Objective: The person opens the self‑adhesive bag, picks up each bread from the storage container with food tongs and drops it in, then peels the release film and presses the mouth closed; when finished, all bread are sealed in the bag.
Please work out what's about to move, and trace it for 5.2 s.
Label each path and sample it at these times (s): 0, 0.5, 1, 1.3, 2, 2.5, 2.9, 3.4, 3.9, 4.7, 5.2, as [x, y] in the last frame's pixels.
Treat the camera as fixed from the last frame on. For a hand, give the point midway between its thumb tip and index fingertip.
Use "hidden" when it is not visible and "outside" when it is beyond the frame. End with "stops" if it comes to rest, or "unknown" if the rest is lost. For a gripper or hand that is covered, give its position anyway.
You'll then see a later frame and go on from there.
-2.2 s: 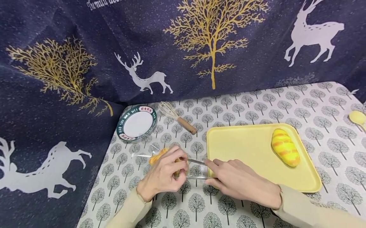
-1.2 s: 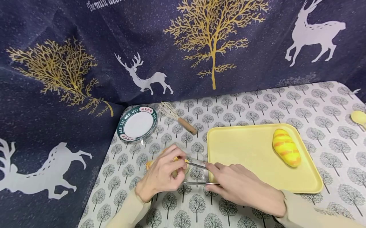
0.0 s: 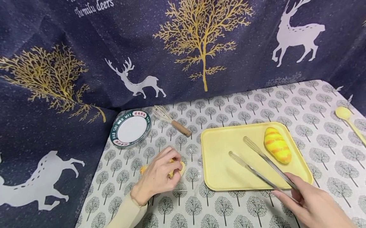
metal food tongs: [270, 172] [301, 172] [306, 176] [306, 176] [305, 173] [303, 172] [288, 175] [261, 186] [237, 176] [219, 166] [213, 166]
yellow bread with orange stripes: [277, 145] [277, 145] [277, 145] [277, 145] [279, 143] [277, 142] [253, 146] [218, 165] [198, 166] [184, 158] [183, 158]
right hand: [276, 189] [310, 189] [317, 193] [314, 192] [314, 188] [315, 181] [297, 187] [268, 193] [243, 185] [223, 175] [215, 175]

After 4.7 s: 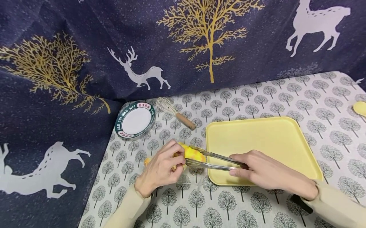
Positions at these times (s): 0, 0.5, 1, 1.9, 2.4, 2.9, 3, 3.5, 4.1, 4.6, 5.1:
metal food tongs: [224, 163] [218, 162] [210, 161] [195, 160] [198, 162] [218, 171] [224, 173] [245, 178] [281, 165] [314, 142] [335, 135]
clear self-adhesive plastic bag: [170, 161] [170, 161] [168, 160] [162, 158] [163, 158] [165, 159] [165, 158] [167, 159] stops
yellow bread with orange stripes: [188, 153] [186, 153] [174, 149] [159, 149] [158, 149] stops
right hand: [228, 172] [220, 172] [213, 171] [196, 167] [199, 169] [219, 179] [224, 179] [250, 183] [291, 176] [324, 151] [348, 143]

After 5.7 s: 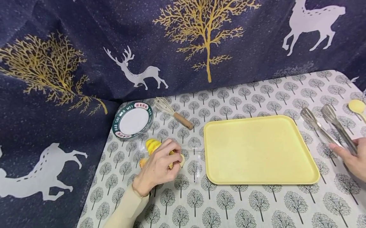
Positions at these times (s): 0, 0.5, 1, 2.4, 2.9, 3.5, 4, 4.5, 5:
metal food tongs: [334, 135] [334, 136] [335, 139] [338, 148] stops
clear self-adhesive plastic bag: [166, 158] [165, 159] [166, 159] [167, 159] [167, 159] [167, 159] [168, 160] [170, 164] [171, 164]
left hand: [176, 164] [175, 164] [176, 164] [178, 162] [178, 161] [179, 162] [179, 156] [178, 133] [192, 141]
right hand: [346, 142] [343, 145] [344, 146] [198, 185] [184, 180] [185, 181] [184, 184] [185, 187] [185, 188]

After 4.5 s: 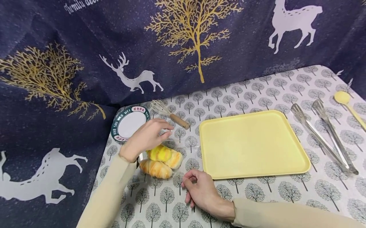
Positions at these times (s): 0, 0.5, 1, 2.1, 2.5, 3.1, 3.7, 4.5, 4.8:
clear self-adhesive plastic bag: [167, 161] [167, 162] [166, 162] [157, 152] [154, 149] [155, 146] [159, 146] stops
yellow bread with orange stripes: [160, 153] [160, 153] [160, 153] [148, 162] [149, 159] [152, 162] [156, 161] [158, 161] [159, 162]
orange-brown croissant-shaped bread: [156, 168] [156, 168] [156, 168] [168, 163] [168, 154] [168, 156] [172, 155] stops
pale square bread with golden crust: [174, 159] [174, 159] [174, 159] [159, 147] [154, 141] [152, 145] [156, 144] stops
left hand: [173, 132] [187, 139] [186, 144] [131, 128] [117, 134] [116, 137] [121, 135] [122, 131] [122, 132]
right hand: [182, 183] [182, 184] [181, 184] [185, 153] [180, 138] [178, 130] [183, 118] [185, 109] [174, 121]

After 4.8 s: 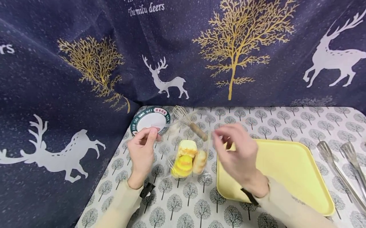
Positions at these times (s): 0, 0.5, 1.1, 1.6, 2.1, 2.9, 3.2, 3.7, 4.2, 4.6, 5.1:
clear self-adhesive plastic bag: [188, 151] [186, 159] [186, 158] [186, 160] [186, 160] [185, 162] stops
yellow bread with orange stripes: [182, 166] [182, 167] [181, 168] [181, 168] [181, 169] [181, 171] stops
orange-brown croissant-shaped bread: [200, 162] [198, 169] [198, 167] [198, 168] [199, 168] stops
pale square bread with golden crust: [187, 149] [185, 151] [182, 155] [182, 157] [183, 157] [184, 158] [185, 157] [184, 158] [184, 157] [184, 160] [183, 160]
left hand: [155, 130] [159, 131] [160, 133] [161, 136] [161, 137] [163, 140] [164, 139] [163, 141] stops
right hand: [213, 131] [163, 134] [161, 132] [163, 132] [165, 133] [166, 136] [169, 136] [167, 137] [171, 133] [163, 138] [166, 135]

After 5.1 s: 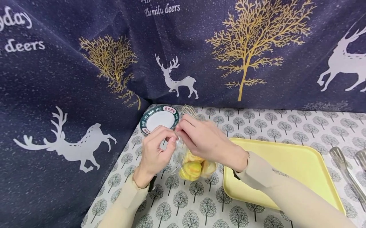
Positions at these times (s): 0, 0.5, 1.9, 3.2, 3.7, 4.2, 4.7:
right hand: [177, 132] [177, 137] [178, 136] [184, 137] [185, 137] stops

